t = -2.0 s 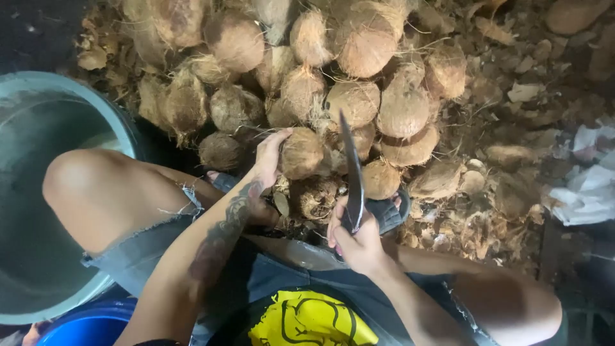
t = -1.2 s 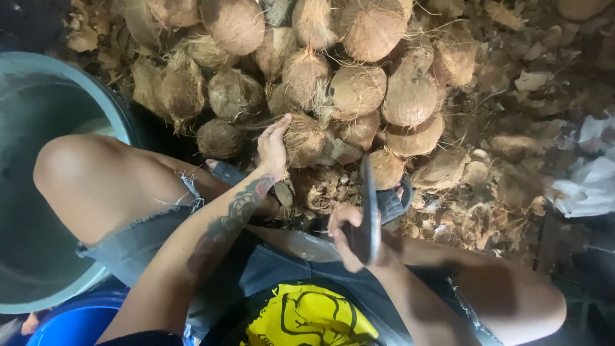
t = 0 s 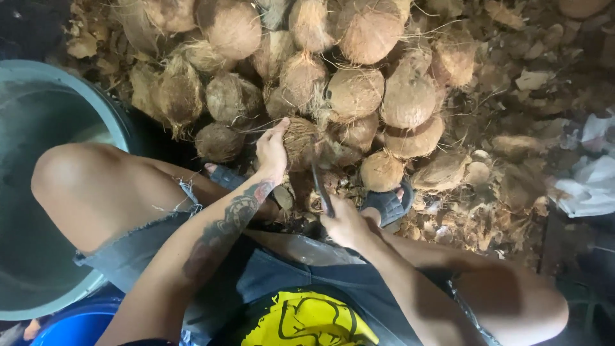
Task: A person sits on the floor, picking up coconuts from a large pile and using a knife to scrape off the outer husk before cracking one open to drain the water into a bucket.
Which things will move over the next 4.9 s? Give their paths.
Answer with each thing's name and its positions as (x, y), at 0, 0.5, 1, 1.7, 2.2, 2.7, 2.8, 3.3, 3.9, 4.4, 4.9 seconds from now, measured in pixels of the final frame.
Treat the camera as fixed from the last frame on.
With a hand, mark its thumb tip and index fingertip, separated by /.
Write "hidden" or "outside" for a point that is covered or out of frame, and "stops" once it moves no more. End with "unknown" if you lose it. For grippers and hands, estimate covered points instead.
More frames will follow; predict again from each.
brown coconut: (299, 144) (299, 145) (303, 146) (303, 146) (295, 148) (287, 147) (290, 148) (295, 156) (297, 154) (297, 150) (301, 146)
curved knife with pink and black handle: (322, 189) (321, 188) (357, 253) (322, 197) (332, 185) (346, 180) (343, 179) (325, 182) (343, 181) (335, 188) (336, 177)
left hand: (288, 121)/(289, 124) (287, 119)/(287, 127) (283, 123)/(286, 127) (289, 122)/(285, 134) (285, 121)/(280, 133) (275, 122)/(281, 126) (279, 124)/(277, 124) (300, 137)/(295, 133) (296, 127)/(285, 136) (287, 121)/(280, 136) (298, 125)/(288, 131)
right hand: (318, 226)/(321, 221) (320, 221)/(318, 212) (337, 240)/(332, 237) (315, 224)/(314, 216) (325, 208)/(324, 205) (335, 185)/(334, 192) (331, 184)/(332, 192) (323, 203)/(327, 192) (347, 169)/(335, 193) (320, 201)/(320, 197) (326, 203)/(332, 194)

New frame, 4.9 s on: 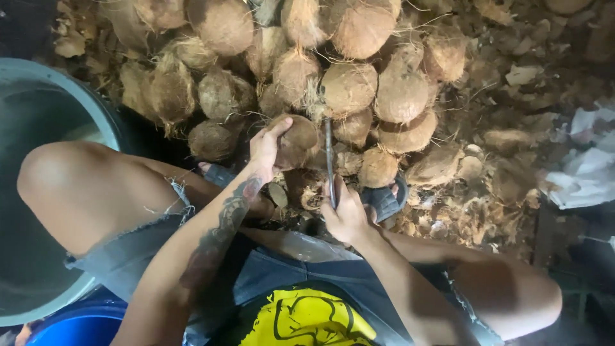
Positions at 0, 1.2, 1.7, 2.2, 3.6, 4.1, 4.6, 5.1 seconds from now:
curved knife with pink and black handle: (331, 173) (325, 175) (349, 174) (334, 182) (344, 173) (319, 173) (339, 176) (318, 167)
left hand: (292, 121)/(282, 128) (295, 123)/(286, 125) (292, 124)/(282, 126) (292, 127)/(287, 126) (280, 129)/(267, 128) stops
right hand: (321, 199)/(327, 190) (321, 201)/(322, 197) (333, 192)/(335, 189) (321, 198)/(323, 203) (347, 210)/(324, 209) (323, 174)/(317, 190) (357, 166)/(332, 190) (315, 175)/(313, 185)

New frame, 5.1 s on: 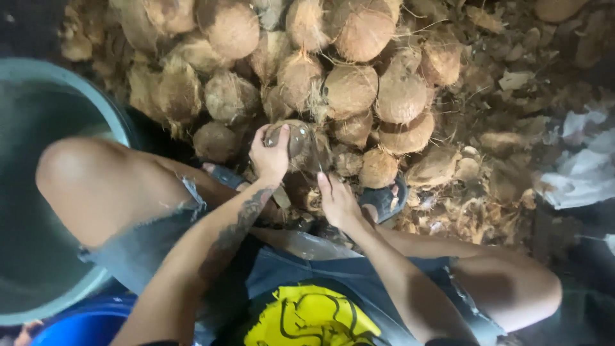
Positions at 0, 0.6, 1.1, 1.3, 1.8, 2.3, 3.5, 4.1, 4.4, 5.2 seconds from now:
curved knife with pink and black handle: (320, 165) (339, 168) (340, 152) (336, 157) (338, 176) (324, 169) (348, 163) (326, 175) (350, 215) (357, 161)
left hand: (285, 126)/(271, 126) (287, 122)/(269, 125) (277, 123)/(271, 126) (288, 123)/(289, 131) (286, 130)/(283, 138) (292, 131)/(285, 136) (290, 120)/(285, 130) (294, 117)/(286, 132) (289, 118)/(278, 133) (288, 119)/(279, 132)
right hand: (318, 172)/(315, 183) (349, 163)/(331, 190) (346, 177)/(330, 197) (339, 181)/(331, 202) (327, 190)/(333, 186) (314, 181)/(323, 178) (353, 173)/(337, 192) (326, 175)/(330, 193) (325, 195)/(319, 190) (353, 169)/(332, 186)

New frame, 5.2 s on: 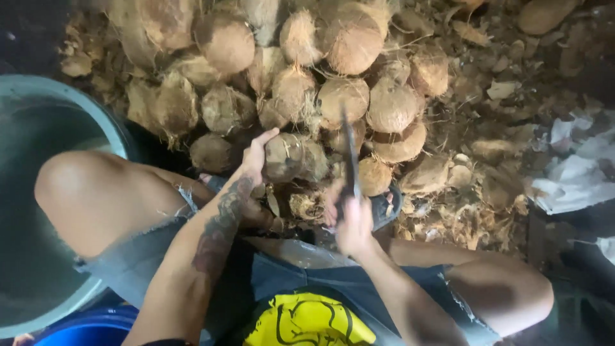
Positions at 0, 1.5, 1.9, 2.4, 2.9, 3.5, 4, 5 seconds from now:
curved knife with pink and black handle: (351, 168) (300, 178) (340, 187) (329, 179) (367, 181) (327, 182) (323, 183) (326, 173)
left hand: (283, 129)/(274, 142) (275, 129)/(266, 142) (271, 130)/(267, 143) (275, 130)/(275, 141) (280, 134)/(279, 138) (267, 137)/(271, 140) (270, 138)/(275, 141) (265, 136)/(271, 138)
right hand: (346, 176)/(327, 194) (302, 197)/(303, 197) (325, 220)/(315, 214) (342, 164)/(318, 186) (359, 227)/(336, 223) (343, 166)/(320, 190) (326, 170)/(321, 199) (338, 168)/(310, 188)

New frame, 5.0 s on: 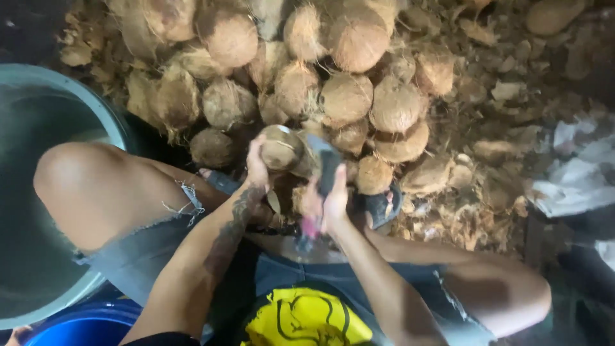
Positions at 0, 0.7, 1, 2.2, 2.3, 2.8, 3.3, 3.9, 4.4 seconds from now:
brown coconut: (281, 148) (279, 155) (280, 158) (282, 155) (276, 154) (280, 156) (293, 156) (293, 155) (285, 156)
curved knife with pink and black handle: (328, 173) (341, 224) (307, 173) (326, 181) (328, 173) (302, 176) (334, 175) (297, 190) (309, 176)
left hand: (267, 133)/(273, 135) (271, 137)/(273, 137) (271, 139)/(275, 138) (271, 137)/(277, 136) (268, 136)/(269, 135) (276, 138)/(280, 135) (287, 140)/(284, 133) (277, 131)/(279, 130) (271, 132)/(270, 135)
right hand: (340, 169)/(312, 188) (319, 245)/(315, 213) (310, 186)/(304, 203) (334, 169)/(313, 195) (333, 174)/(314, 195) (303, 203)/(308, 193) (345, 172)/(316, 191) (293, 210)/(308, 192) (304, 189)/(309, 190)

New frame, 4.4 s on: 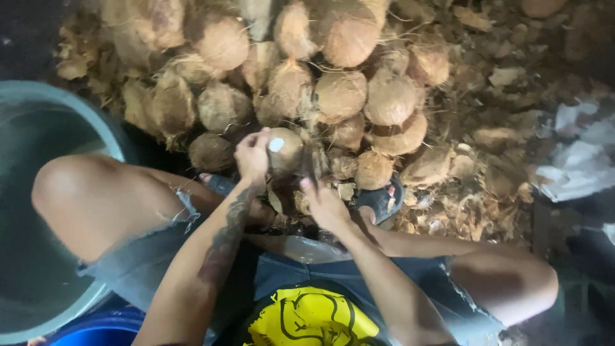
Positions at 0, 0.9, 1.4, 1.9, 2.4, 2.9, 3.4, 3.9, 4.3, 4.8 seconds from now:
brown coconut: (284, 152) (286, 148) (288, 151) (292, 153) (291, 146) (292, 147) (296, 147) (296, 150) (295, 151) (287, 154)
curved knife with pink and black handle: (308, 171) (326, 173) (320, 160) (314, 171) (321, 174) (317, 170) (320, 178) (306, 191) (310, 194) (343, 178)
left hand: (269, 129)/(268, 132) (277, 126)/(276, 132) (279, 125)/(269, 143) (289, 125)/(282, 136) (292, 122)/(282, 133) (285, 124)/(279, 137) (300, 124)/(293, 130) (287, 125)/(282, 128) (293, 126)/(282, 129) (291, 126)/(283, 140)
right hand: (304, 185)/(310, 185) (334, 165)/(322, 192) (320, 189)/(314, 195) (312, 177)/(319, 180) (328, 170)/(309, 194) (311, 179)/(312, 190) (328, 173)/(307, 198) (298, 224)/(306, 212) (302, 226)/(298, 203) (319, 237)/(323, 232)

